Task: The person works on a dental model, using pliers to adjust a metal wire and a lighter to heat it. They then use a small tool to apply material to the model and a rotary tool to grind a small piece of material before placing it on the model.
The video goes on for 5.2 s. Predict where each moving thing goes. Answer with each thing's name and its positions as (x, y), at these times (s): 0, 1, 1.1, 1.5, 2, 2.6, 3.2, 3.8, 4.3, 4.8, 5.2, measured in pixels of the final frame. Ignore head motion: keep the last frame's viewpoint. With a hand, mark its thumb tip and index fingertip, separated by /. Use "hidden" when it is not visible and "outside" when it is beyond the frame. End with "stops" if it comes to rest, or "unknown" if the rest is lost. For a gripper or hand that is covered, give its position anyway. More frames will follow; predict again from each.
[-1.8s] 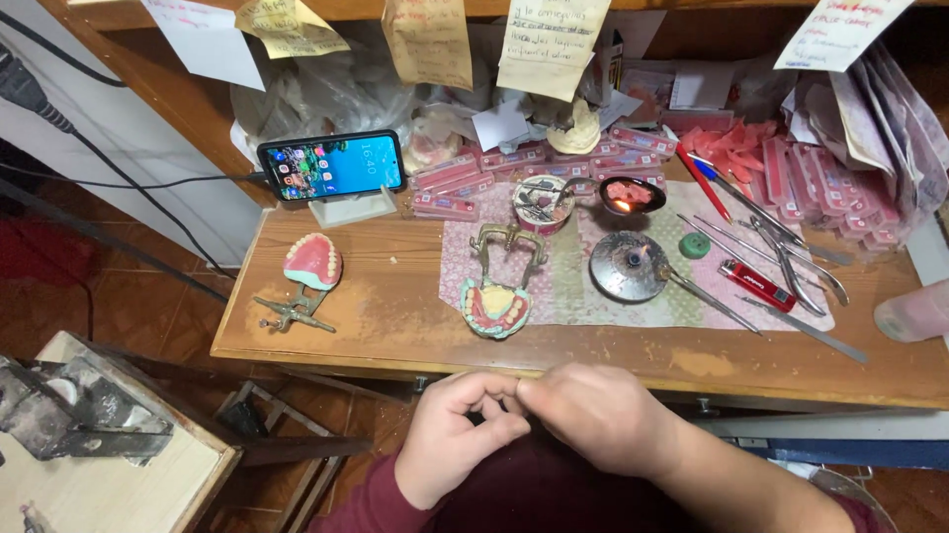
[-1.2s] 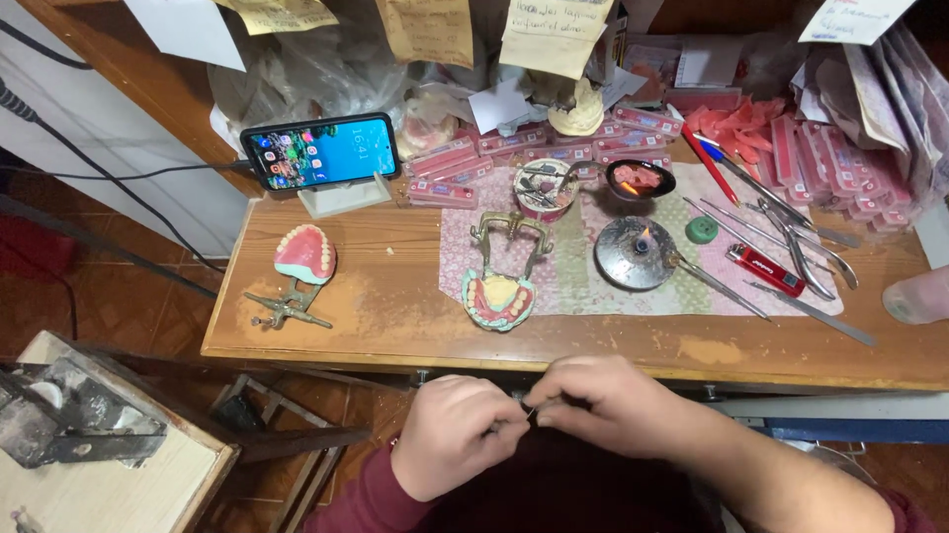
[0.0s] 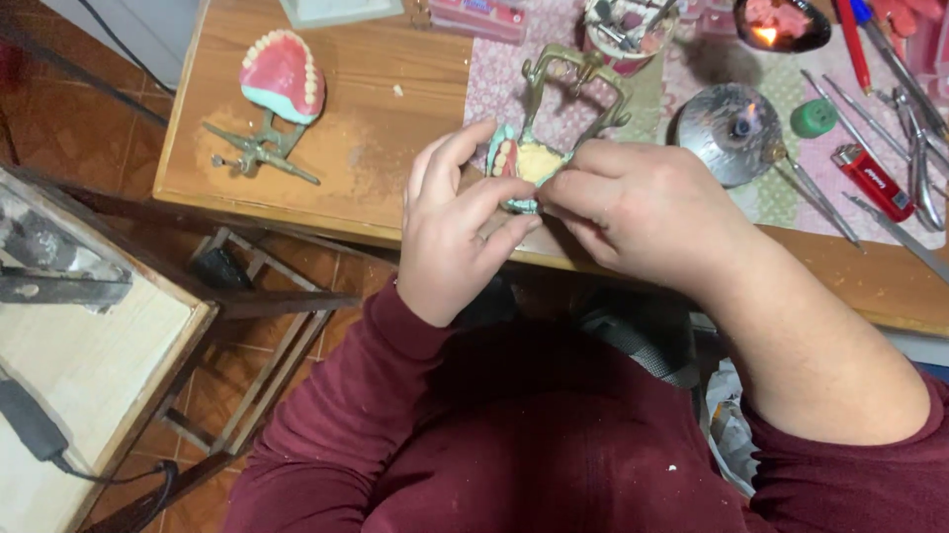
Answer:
small metal wire clasp: hidden hidden hidden hidden (584, 301) (541, 300) (564, 340) (611, 390) (833, 427) (945, 437) outside
wooden drawer: hidden hidden hidden hidden hidden (777, 322) (781, 385) (811, 435) stops
red and black wire cutters: hidden hidden hidden hidden hidden hidden (792, 340) (781, 336) (875, 439) (876, 448) (870, 440)
left hand: (534, 222)/(522, 189) (525, 211)/(513, 188) (528, 215)/(514, 190) (529, 218)/(515, 193) (578, 305)/(573, 288) (536, 309)/(531, 300) (556, 347)/(554, 342) (598, 389)/(603, 389) (809, 418)/(820, 411) (914, 432)/(922, 424) (917, 427)/(933, 422)
right hand: (560, 216)/(555, 203) (562, 215)/(544, 190) (565, 215)/(545, 187) (551, 216)/(540, 193) (595, 312)/(599, 305) (857, 344)/(866, 356) (761, 477)/(746, 446) (765, 389)/(798, 360) (812, 489)/(816, 441) (835, 514)/(816, 460) (834, 507)/(816, 456)

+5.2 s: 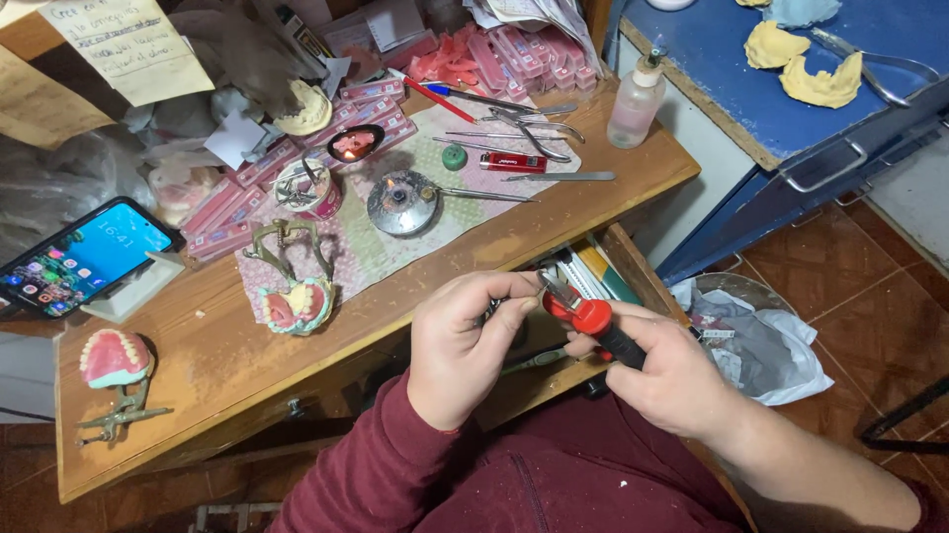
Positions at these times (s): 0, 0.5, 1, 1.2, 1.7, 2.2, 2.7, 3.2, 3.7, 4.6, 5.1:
small metal wire clasp: (540, 293) (540, 293) (556, 300) (544, 297) hidden hidden hidden (276, 407) (316, 400) (427, 381) (434, 383)
wooden drawer: (571, 341) (571, 341) (571, 341) (571, 341) (571, 341) (532, 301) hidden hidden hidden (529, 280) (529, 280)
red and black wire cutters: (590, 315) (590, 314) (594, 314) (587, 313) (549, 297) (570, 269) hidden hidden hidden hidden hidden
steel dental pliers: (534, 133) (534, 133) (534, 133) (534, 133) (534, 133) (534, 133) (534, 133) (540, 126) (647, 54) (457, 367) (463, 372)
left hand: (524, 302)/(525, 294) (526, 304)/(526, 293) (543, 311)/(543, 295) (533, 312)/(530, 295) (444, 341)/(439, 341) (332, 401)/(325, 400) (256, 404)/(248, 406) (271, 416)/(260, 415) (256, 395)/(248, 391) (409, 395)/(404, 391) (419, 397)/(411, 391)
right hand: (618, 371)/(579, 348) (609, 363)/(579, 337) (566, 346)/(555, 321) (559, 340)/(554, 324) (568, 332)/(568, 266) (592, 328)/(590, 238) (567, 217)/(572, 167) (543, 140)/(566, 138) (651, 99)/(645, 97) (434, 377)/(413, 379) (433, 378)/(416, 378)

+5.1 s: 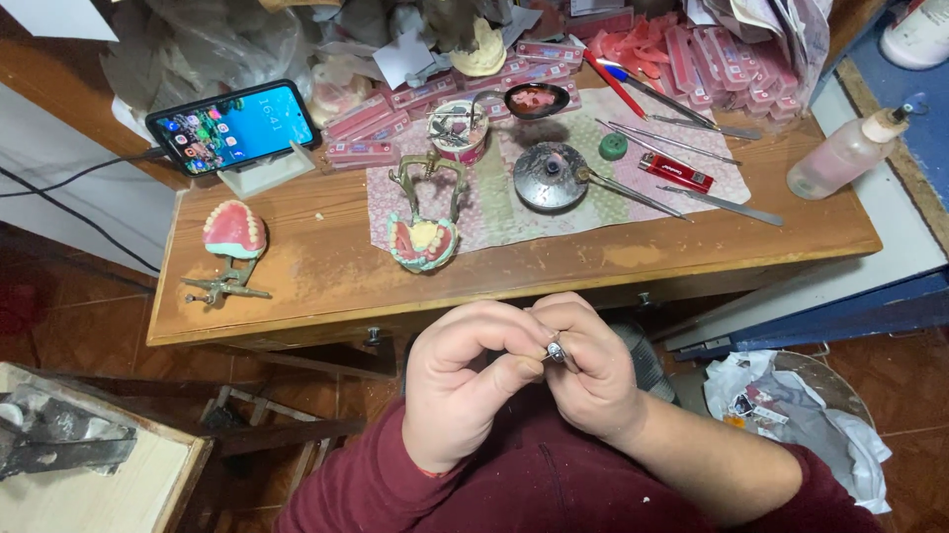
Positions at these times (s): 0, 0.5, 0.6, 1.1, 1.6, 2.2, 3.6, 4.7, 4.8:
small metal wire clasp: (547, 355) (553, 361) (553, 360) (551, 348) (545, 347) (519, 356) hidden (361, 250) (363, 252)
steel dental pliers: (559, 355) (564, 360) (565, 358) (568, 356) (562, 356) (544, 360) (566, 363) (722, 141) (722, 141)
metal wax spatula: (636, 195) (636, 195) (636, 195) (636, 195) (636, 195) (636, 195) (636, 195) (652, 175) (634, 184)
left hand: (540, 363)/(535, 354) (546, 368)/(540, 356) (546, 369)/(540, 358) (556, 367)/(537, 336) (545, 352)/(528, 342) (521, 370)/(522, 344) (483, 358)/(479, 351) (358, 258)/(354, 253) (361, 259)/(358, 255)
right hand: (533, 350)/(525, 343) (538, 352)/(527, 349) (541, 351)/(529, 350) (544, 355)/(538, 353) (543, 349)/(536, 356) (548, 356)/(536, 363) (596, 374)/(575, 383) (662, 194)/(645, 178) (642, 199)/(637, 174)

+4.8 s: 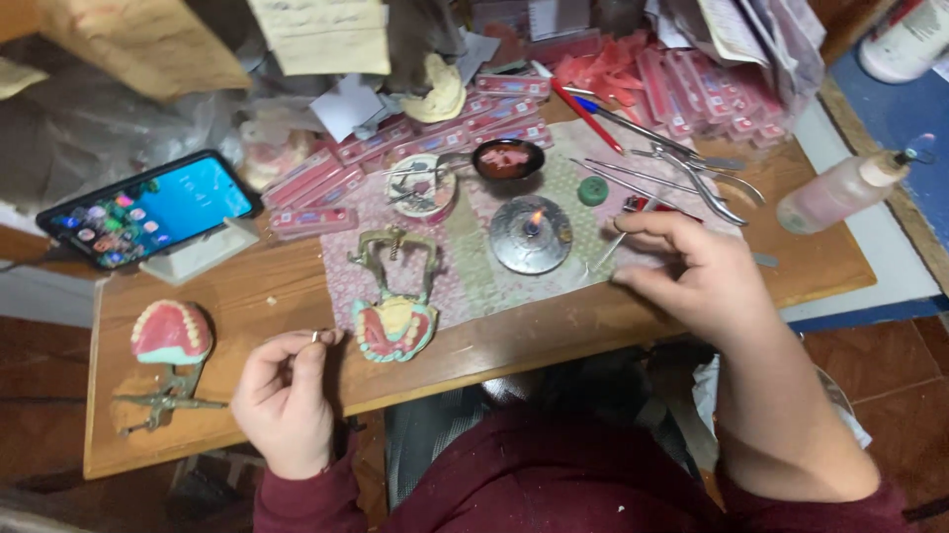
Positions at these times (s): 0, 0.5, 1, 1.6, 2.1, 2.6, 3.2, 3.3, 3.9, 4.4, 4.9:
small metal wire clasp: (316, 336) (337, 336) (339, 335) (340, 336) (342, 334) stops
metal wax spatula: (620, 240) (628, 225) (617, 222) (618, 223) (623, 206) (616, 172) (491, 341) (478, 356) (461, 392) (544, 283) (589, 189)
left hand: (314, 345)/(309, 341) (336, 346)/(328, 344) (338, 345)/(330, 342) (339, 344)/(332, 342) stops
right hand: (630, 258)/(623, 231) (650, 217)/(626, 214) (640, 213)/(612, 212) (642, 210)/(611, 210) (649, 192)/(615, 192) (636, 158)/(610, 161) (514, 337)/(489, 327) (495, 357)/(473, 346) (471, 404)/(451, 393) (560, 279)/(546, 268) (613, 179)/(592, 179)

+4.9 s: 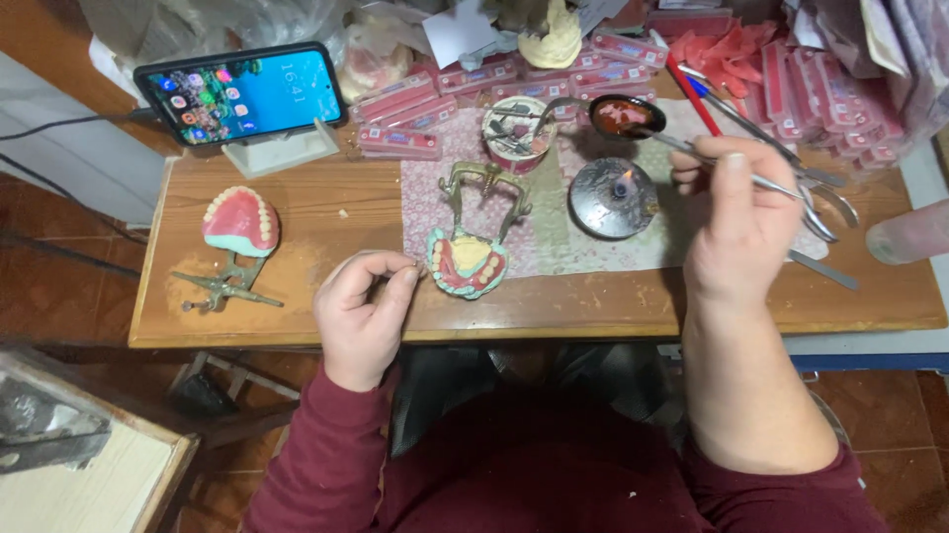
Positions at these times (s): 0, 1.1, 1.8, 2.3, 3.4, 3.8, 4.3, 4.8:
small metal wire clasp: (418, 268) (416, 267) (416, 269) (414, 269) (466, 309) (487, 325) hidden hidden
metal wax spatula: (715, 161) (521, 341) (748, 168) (766, 166) (692, 234) stops
left hand: (410, 270)/(405, 265) (410, 269)/(403, 265) (407, 270)/(404, 267) (405, 273)/(404, 269) (433, 302)/(430, 292) (471, 345)/(473, 337) (467, 308)/(446, 278) (471, 299)/(457, 277)
right hand: (735, 157)/(706, 156) (529, 357)/(516, 341) (750, 171)/(734, 163) (776, 167)/(757, 153) (534, 301)/(533, 288) (500, 324)/(500, 321) (494, 290)/(502, 284) (487, 290)/(493, 284)

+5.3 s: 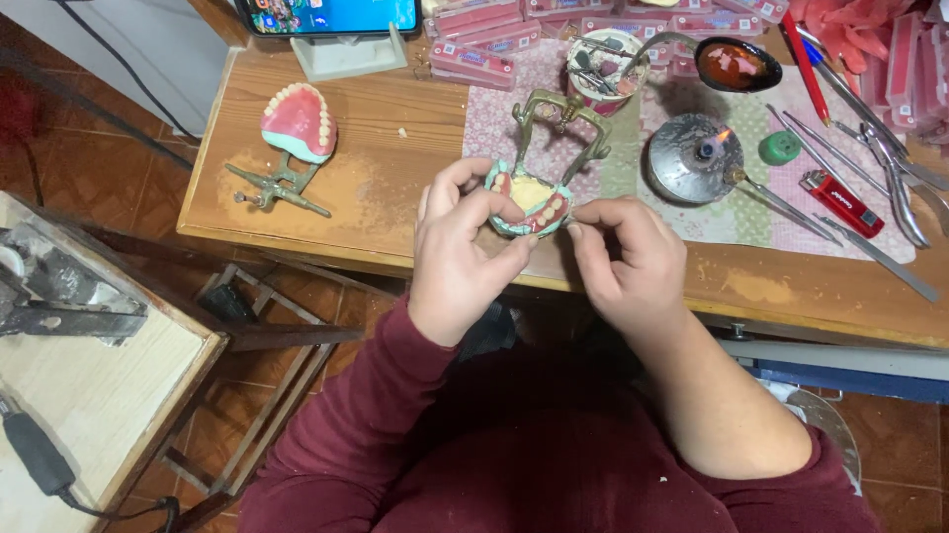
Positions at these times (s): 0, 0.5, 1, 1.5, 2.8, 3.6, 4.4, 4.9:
metal wax spatula: (789, 210) (789, 210) (789, 210) (786, 207) (609, 288) (603, 283) (605, 285) (627, 272)
right hand: (574, 222)/(582, 214) (562, 237)/(571, 229) (587, 240)/(590, 235) (795, 227)/(811, 231) (592, 284)/(581, 276) (588, 286)/(577, 276) (587, 280)/(577, 274) (612, 266)/(601, 261)

